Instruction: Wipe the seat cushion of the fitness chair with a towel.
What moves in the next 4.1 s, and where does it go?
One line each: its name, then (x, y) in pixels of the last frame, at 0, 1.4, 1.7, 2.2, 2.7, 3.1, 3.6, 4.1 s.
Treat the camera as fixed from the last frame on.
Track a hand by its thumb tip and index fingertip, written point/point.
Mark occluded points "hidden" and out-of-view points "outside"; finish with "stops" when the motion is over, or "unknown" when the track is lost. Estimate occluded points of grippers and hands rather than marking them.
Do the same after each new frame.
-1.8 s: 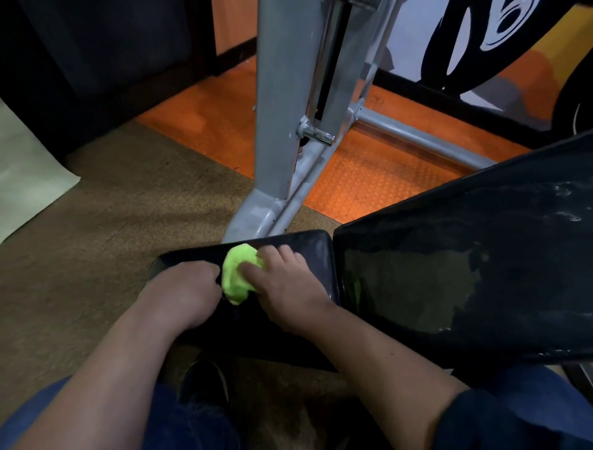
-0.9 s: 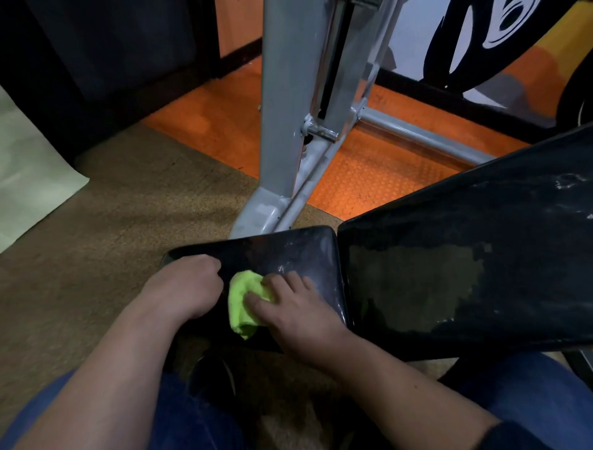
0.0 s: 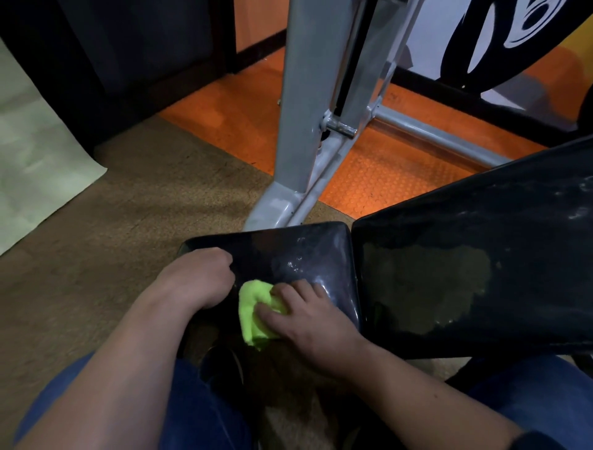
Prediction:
neon green towel: (258, 311) (239, 284) (239, 274) (243, 244) (238, 247) (236, 228) (216, 237) (214, 227)
left hand: (222, 268)/(228, 270) (213, 268)/(216, 280) (210, 270)/(213, 282) (208, 268)/(215, 275) (206, 267)/(211, 271) (201, 263)/(207, 269) (181, 270)/(191, 265) (171, 268)/(182, 270)
right hand: (278, 329)/(260, 300) (261, 311)/(245, 275) (258, 295)/(245, 267) (261, 259)/(251, 246) (259, 258)/(246, 244) (253, 236)/(243, 221) (236, 245)/(221, 228) (224, 231)/(219, 217)

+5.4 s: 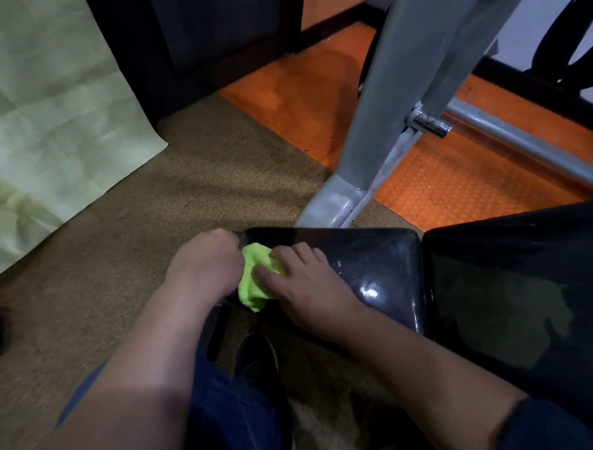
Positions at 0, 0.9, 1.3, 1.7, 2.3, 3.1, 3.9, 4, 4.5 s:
neon green towel: (257, 275) (235, 310) (236, 287) (239, 230) (247, 220) (369, 218) (284, 219) (288, 216) (292, 251)
left hand: (234, 252)/(236, 261) (220, 247)/(232, 252) (216, 245)/(227, 248) (221, 238)/(227, 241) (227, 231)/(233, 232) (239, 232)/(242, 236) (230, 229)/(232, 241) (224, 231)/(227, 238) (211, 204)/(206, 169)
right hand: (279, 293)/(262, 268) (262, 318)/(239, 297) (256, 289)/(240, 267) (252, 262)/(239, 237) (259, 231)/(251, 216) (367, 222)/(363, 210) (285, 222)/(281, 211) (287, 219)/(284, 210) (219, 234)/(214, 217)

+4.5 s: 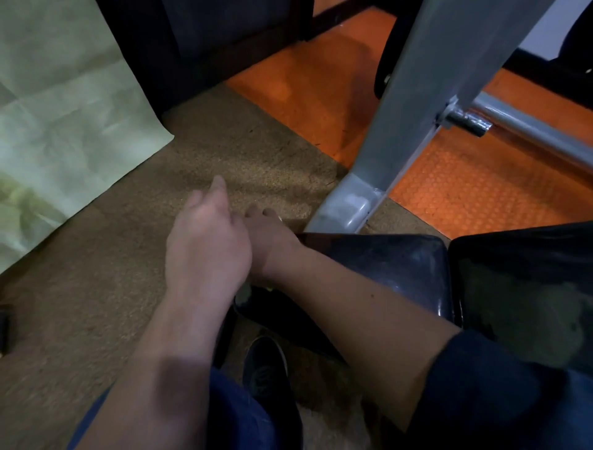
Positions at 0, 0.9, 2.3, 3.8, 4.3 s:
neon green towel: (308, 259) (317, 340) (493, 449) outside hidden
left hand: (223, 211)/(216, 171) (249, 285)/(260, 270) (512, 390)/(497, 348) outside outside
right hand: (229, 240)/(224, 220) (295, 394)/(294, 374) outside outside unknown

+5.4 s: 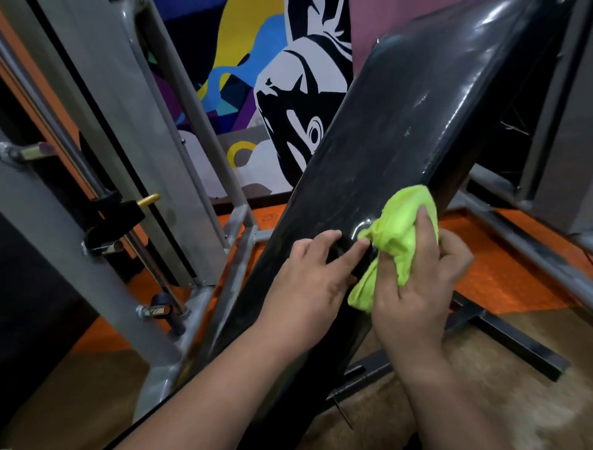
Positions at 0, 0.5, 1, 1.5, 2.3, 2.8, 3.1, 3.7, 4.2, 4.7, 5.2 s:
neon green towel: (397, 237) (436, 164) hidden hidden outside (410, 7) (378, 22) (351, 64) (349, 74) (333, 102) (321, 129)
left hand: (345, 272)/(360, 237) (374, 217)/(391, 182) unknown
right hand: (388, 252)/(428, 209) (428, 183)/(468, 135) unknown

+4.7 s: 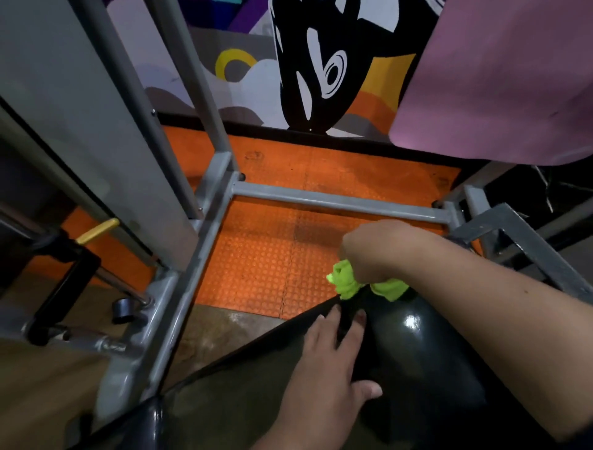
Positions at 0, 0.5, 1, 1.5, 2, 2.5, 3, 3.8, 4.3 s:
neon green towel: (352, 280) (327, 298) (290, 322) (264, 340) (243, 346) (230, 352) (214, 365) (194, 376) (172, 388)
left hand: (381, 380)/(365, 302) (330, 390)/(318, 331) (290, 418)/(277, 349) (287, 411)/(275, 350) (255, 419)/(245, 363) (231, 440)/(219, 376) (233, 444)/(216, 385) outside/(202, 408) outside/(197, 405)
right hand: (360, 265)/(356, 268) (337, 282)/(329, 287) (299, 305)/(287, 302) (271, 325)/(261, 319) (249, 332)/(241, 326) (236, 338)/(229, 332) (217, 352)/(214, 343) (197, 365)/(195, 356) (179, 377)/(177, 368)

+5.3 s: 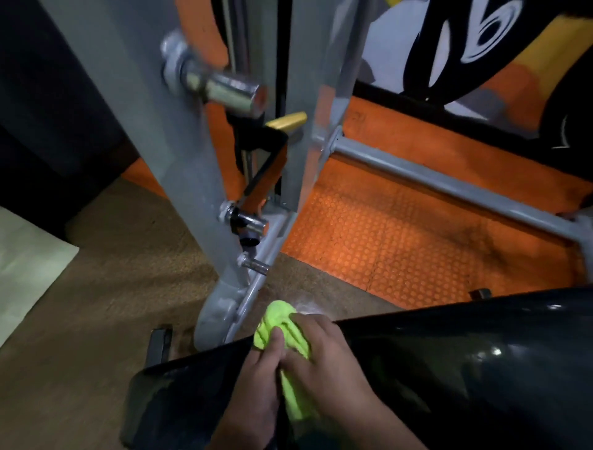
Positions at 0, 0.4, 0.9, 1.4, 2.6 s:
neon green towel: (284, 348) outside hidden hidden outside
left hand: (281, 329)/(298, 325) outside unknown
right hand: (276, 348)/(286, 314) outside unknown

